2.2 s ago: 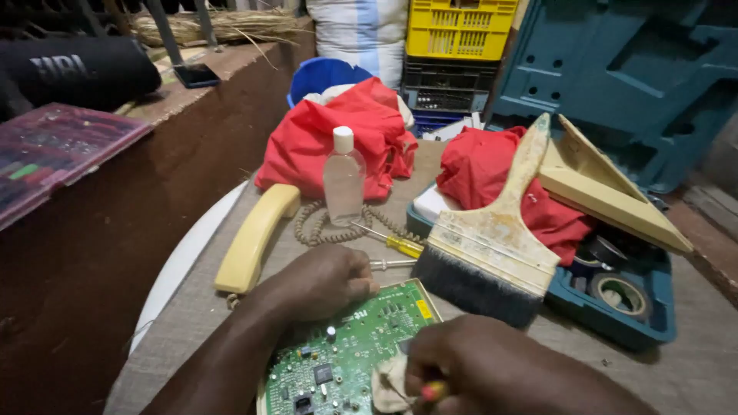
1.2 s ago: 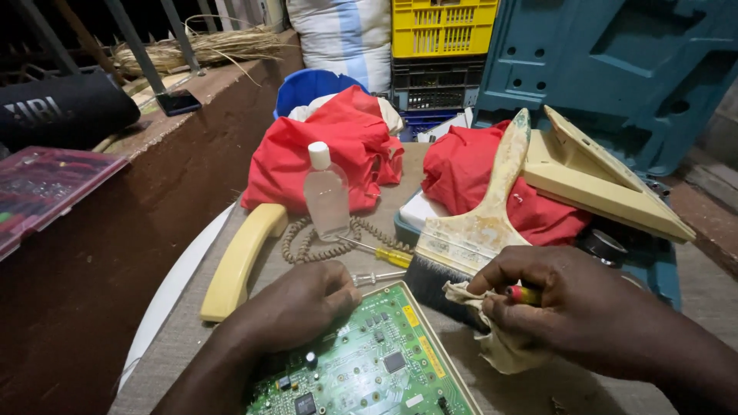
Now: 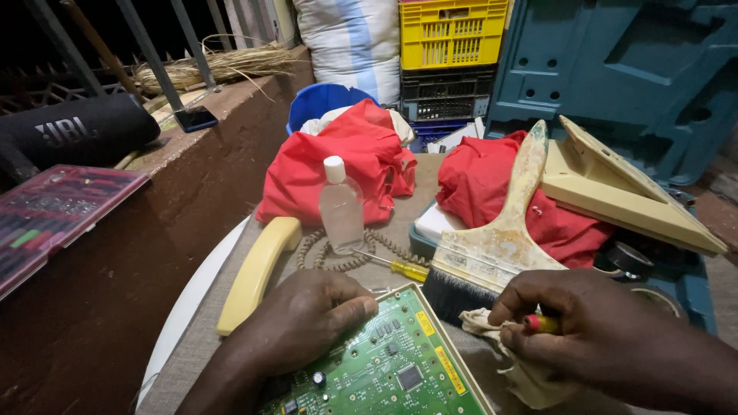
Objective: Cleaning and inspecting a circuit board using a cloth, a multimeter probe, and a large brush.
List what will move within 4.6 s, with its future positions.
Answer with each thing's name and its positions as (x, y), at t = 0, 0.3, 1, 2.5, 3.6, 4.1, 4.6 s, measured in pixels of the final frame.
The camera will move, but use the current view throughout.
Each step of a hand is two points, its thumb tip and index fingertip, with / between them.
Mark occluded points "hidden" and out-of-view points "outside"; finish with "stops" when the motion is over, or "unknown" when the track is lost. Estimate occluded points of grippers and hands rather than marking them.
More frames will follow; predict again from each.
small off-white cloth: (519, 363) (504, 374) (515, 397) stops
yellow screwdriver with red cap: (543, 325) (516, 336) (484, 320) (455, 316) stops
left hand: (376, 303)/(334, 325) (377, 304)/(339, 326) (375, 305)/(338, 328) (377, 306)/(357, 331) (376, 308)/(367, 328) (379, 307)/(353, 333) (379, 307)/(362, 333)
right hand: (503, 334)/(500, 339) (490, 358)/(483, 351) (499, 263)/(455, 318) (452, 303)/(448, 294) (439, 320)/(452, 321) stops

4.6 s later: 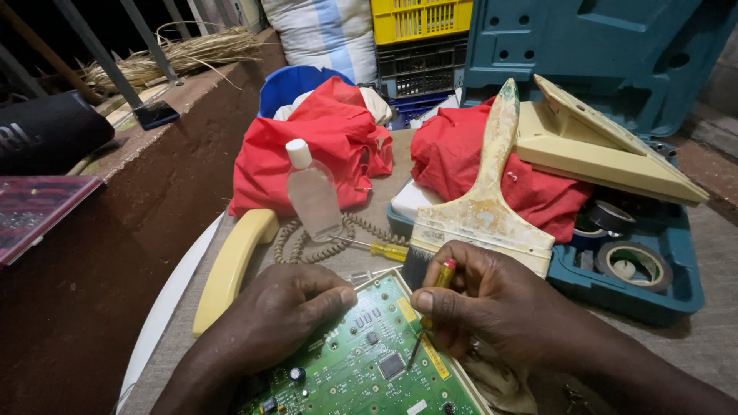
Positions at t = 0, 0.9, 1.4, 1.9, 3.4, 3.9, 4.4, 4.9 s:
green circuit board in beige phone housing: (355, 375) (357, 374) (356, 373) (350, 374) (356, 364) (357, 367) (364, 366) (409, 341)
yellow screwdriver with red cap: (435, 300) (437, 297) (438, 290) (441, 286) (452, 261) (459, 253) (450, 278) (492, 238)
left hand: (355, 293)/(340, 322) (356, 292)/(336, 321) (355, 292)/(315, 320) (351, 293)/(316, 325) (325, 294)/(356, 292) (312, 296)/(357, 285) (317, 297)/(364, 285) (314, 264)/(352, 263)
right hand: (413, 297)/(430, 298) (422, 285)/(437, 288) (426, 278)/(437, 288) (431, 289)/(443, 283) (441, 269)/(438, 255) (446, 258)/(428, 245) (426, 281)/(411, 269) (468, 248)/(455, 227)

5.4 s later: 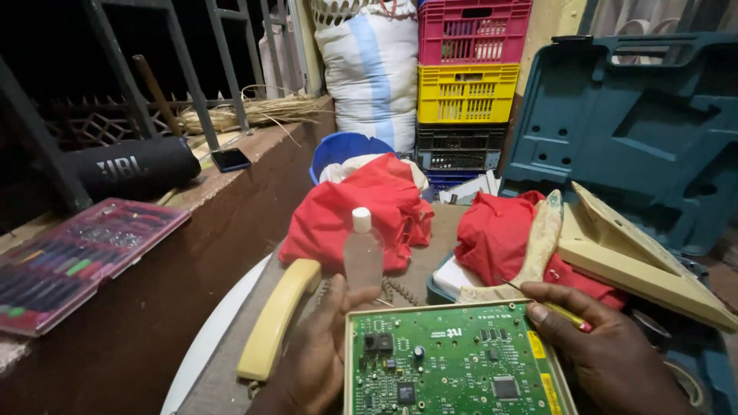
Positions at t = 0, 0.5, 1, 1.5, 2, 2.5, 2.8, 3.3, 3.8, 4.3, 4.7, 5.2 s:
green circuit board in beige phone housing: (454, 384) (458, 372) (464, 372) (465, 374) (465, 376) (466, 377) (464, 377) (463, 375) (459, 371) (462, 382) stops
yellow screwdriver with red cap: (559, 311) (565, 305) (571, 306) (574, 308) (572, 311) (581, 295) (539, 312) (541, 331) (517, 339) (531, 342) (510, 378) (509, 385)
left hand: (335, 279)/(381, 293) (347, 293)/(389, 289) (370, 329)/(381, 274) (392, 366)/(382, 268) (403, 367)/(379, 270) (407, 374)/(383, 270) (405, 369)/(386, 272) (405, 372)/(383, 270) (403, 374)/(380, 268) stops
right hand: (533, 308)/(517, 290) (536, 307)/(524, 288) (544, 300)/(528, 289) (543, 301)/(530, 290) (541, 305)/(532, 295) (549, 296)/(546, 267) (520, 320)/(508, 305) (510, 333)/(504, 320) (495, 341)/(483, 322) (509, 351)/(501, 342) (492, 390)/(484, 389) (490, 395)/(484, 400)

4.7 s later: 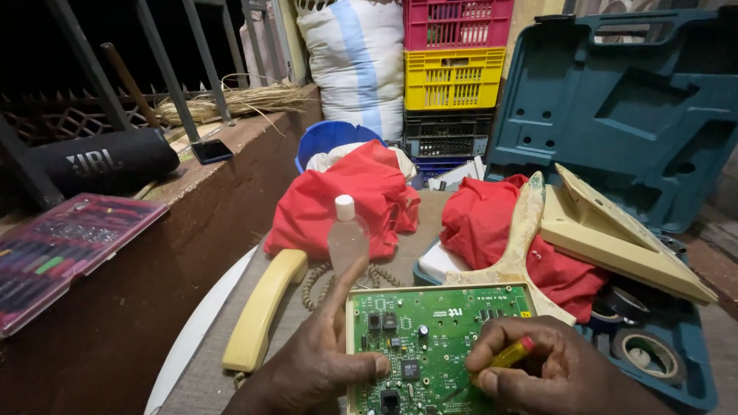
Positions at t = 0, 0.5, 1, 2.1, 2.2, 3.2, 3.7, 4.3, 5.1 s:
yellow screwdriver with red cap: (498, 362) (498, 369) (503, 364) (499, 388) (499, 389) (514, 371) (517, 361) (489, 390) (493, 401)
right hand: (481, 374)/(473, 373) (478, 380)/(472, 384) (482, 375)/(475, 383) (475, 402)/(474, 413) (476, 399)/(472, 412) (501, 393)/(488, 401) (503, 374)/(485, 376) (473, 393)/(462, 405) (472, 413)/outside

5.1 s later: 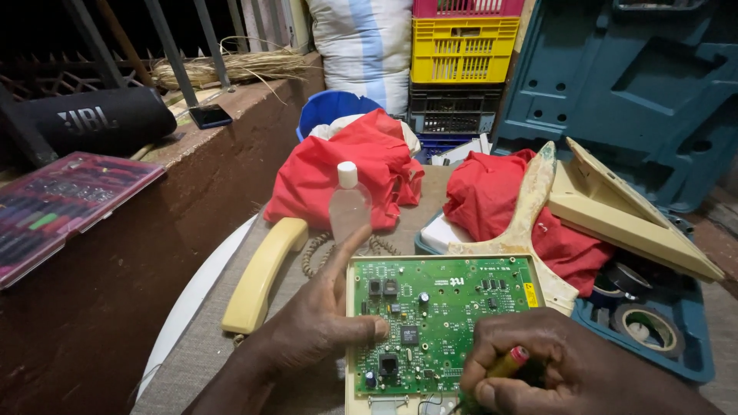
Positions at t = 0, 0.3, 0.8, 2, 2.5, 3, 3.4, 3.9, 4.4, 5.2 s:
yellow screwdriver with red cap: (496, 372) (506, 374) (518, 348) (480, 367) (473, 369) (440, 387) (437, 379) (528, 282) (549, 265) (458, 294)
left hand: (392, 326)/(368, 224) (389, 329)/(372, 225) (392, 328)/(369, 225) (389, 329)/(369, 225) (386, 332)/(370, 226) (383, 333)/(371, 225) (382, 331)/(372, 225) (385, 333)/(371, 225) (371, 290)/(371, 233) (358, 288)/(378, 239)
right hand: (474, 384)/(471, 398) (482, 387)/(481, 403) (488, 361)/(480, 374) (459, 381)/(443, 375) (447, 380)/(435, 372) (422, 399)/(386, 352) (417, 383)/(390, 347) (511, 288)/(482, 259) (555, 249)/(515, 259) (432, 307)/(426, 285)

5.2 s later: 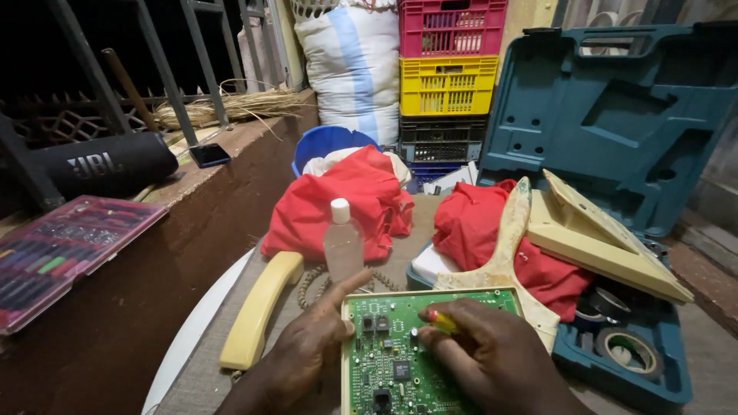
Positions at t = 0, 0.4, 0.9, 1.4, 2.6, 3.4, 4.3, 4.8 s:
yellow screwdriver with red cap: (447, 325) (442, 336) (444, 334) (494, 343) outside outside (532, 345) outside
right hand: (422, 338)/(417, 317) (426, 346)/(414, 321) (429, 344)/(417, 320) (461, 358)/(447, 345) outside outside (511, 311)/(491, 361) outside

